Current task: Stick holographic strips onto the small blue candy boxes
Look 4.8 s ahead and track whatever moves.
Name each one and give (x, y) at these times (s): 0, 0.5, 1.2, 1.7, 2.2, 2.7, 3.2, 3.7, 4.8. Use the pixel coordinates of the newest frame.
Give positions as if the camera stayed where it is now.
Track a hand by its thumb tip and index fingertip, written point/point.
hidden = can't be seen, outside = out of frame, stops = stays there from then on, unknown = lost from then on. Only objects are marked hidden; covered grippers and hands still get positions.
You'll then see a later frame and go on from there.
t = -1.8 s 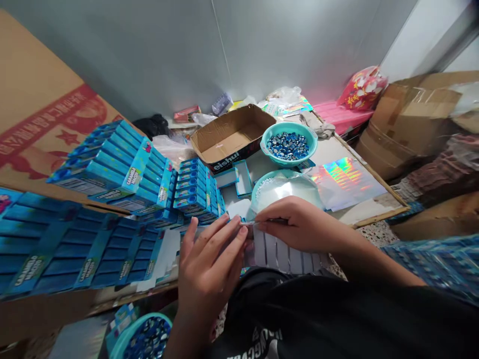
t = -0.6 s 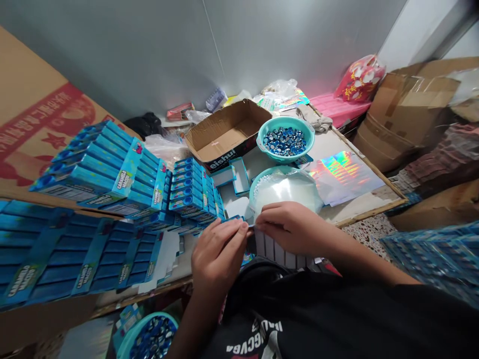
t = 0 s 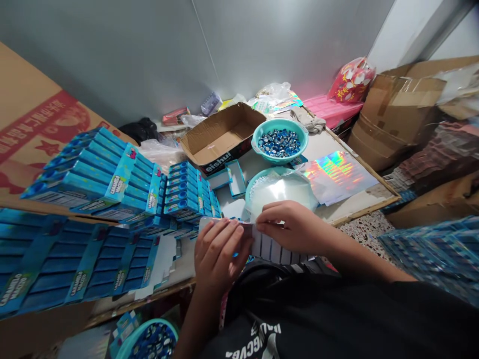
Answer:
holographic sticker sheet: (263, 244) (256, 252) (245, 260) (246, 252) (248, 249) (249, 249) (248, 247) (248, 252) (289, 186)
left hand: (245, 240)/(244, 230) (234, 245)/(228, 231) (221, 258)/(214, 251) (226, 257)/(225, 257) (227, 250)/(223, 234) (230, 251)/(231, 245) (230, 260)/(236, 255) (223, 261)/(232, 254) (202, 255)/(202, 251)
right hand: (258, 226)/(258, 237) (243, 235)/(245, 247) (228, 247)/(230, 257) (236, 237)/(239, 248) (237, 236)/(241, 246) (239, 235)/(241, 244) (243, 234)/(244, 244) (240, 240)/(244, 249) (227, 233)/(231, 235)

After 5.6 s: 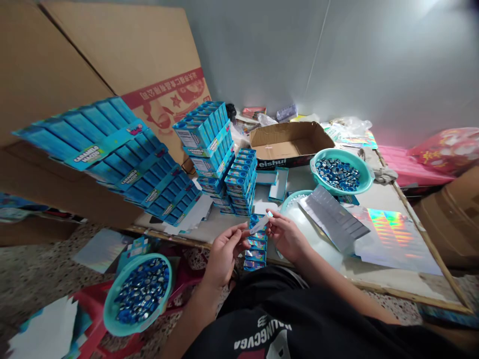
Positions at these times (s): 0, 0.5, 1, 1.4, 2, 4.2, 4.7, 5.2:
holographic sticker sheet: (335, 219) (335, 219) (335, 219) (335, 219) (335, 219) (324, 215) (308, 180) (305, 173)
left hand: (244, 230)/(246, 226) (241, 227)/(243, 223) (247, 228)/(243, 224) (249, 224)/(244, 222) (246, 222)/(245, 220) (245, 230)/(240, 229) (287, 202)/(296, 205) (293, 214)/(288, 214)
right hand: (269, 218)/(268, 212) (268, 214)/(270, 216) (257, 221)/(265, 225) (257, 222)/(263, 222) (260, 221)/(260, 223) (332, 232)/(325, 229) (344, 197)/(334, 196) (335, 200)/(325, 197)

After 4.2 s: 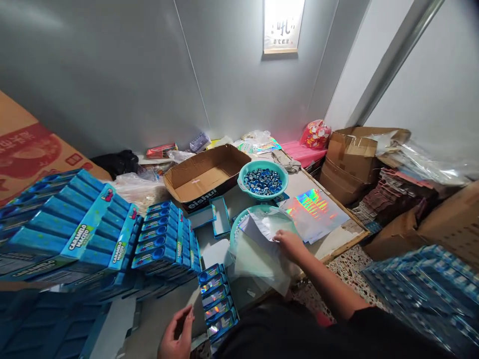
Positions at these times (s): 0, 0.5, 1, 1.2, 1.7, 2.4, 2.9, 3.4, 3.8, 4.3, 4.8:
holographic sticker sheet: (268, 229) (226, 221) (219, 218) (206, 228) (207, 229) (215, 274) (226, 289) (236, 293) (234, 291) (245, 282) (255, 264)
left hand: (194, 311)/(191, 309) (216, 258)/(232, 248) (226, 271)/(225, 268) (221, 274)/(220, 272) (217, 276)/(198, 264) (233, 283)/(230, 266) (225, 278)/(218, 258) (224, 289)/(219, 269) (223, 292)/(222, 280) (242, 291)/(246, 286) (180, 295)/(172, 301)
right hand: (280, 241)/(274, 241) (263, 223)/(257, 222) (255, 233)/(248, 233) (248, 240)/(242, 241) (244, 236)/(237, 233) (234, 254)/(228, 242) (229, 273)/(229, 279) (231, 276)/(228, 279) (233, 273)/(227, 276) (241, 269)/(241, 269) unknown

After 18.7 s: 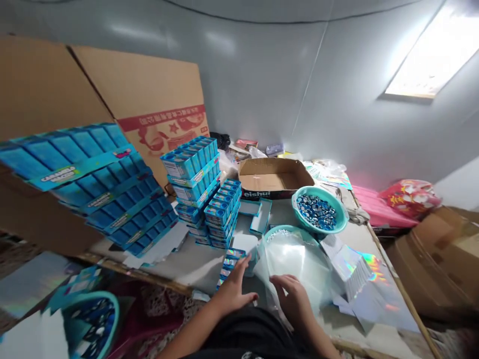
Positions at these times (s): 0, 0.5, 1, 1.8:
clear plastic bag: (269, 271) (261, 269) (255, 262) (116, 313)
left hand: (256, 294)/(251, 256) (257, 254)/(259, 256) unknown
right hand: (275, 279)/(267, 281) (261, 273)/(264, 277) (267, 247)/(264, 247) (147, 274)/(160, 273)

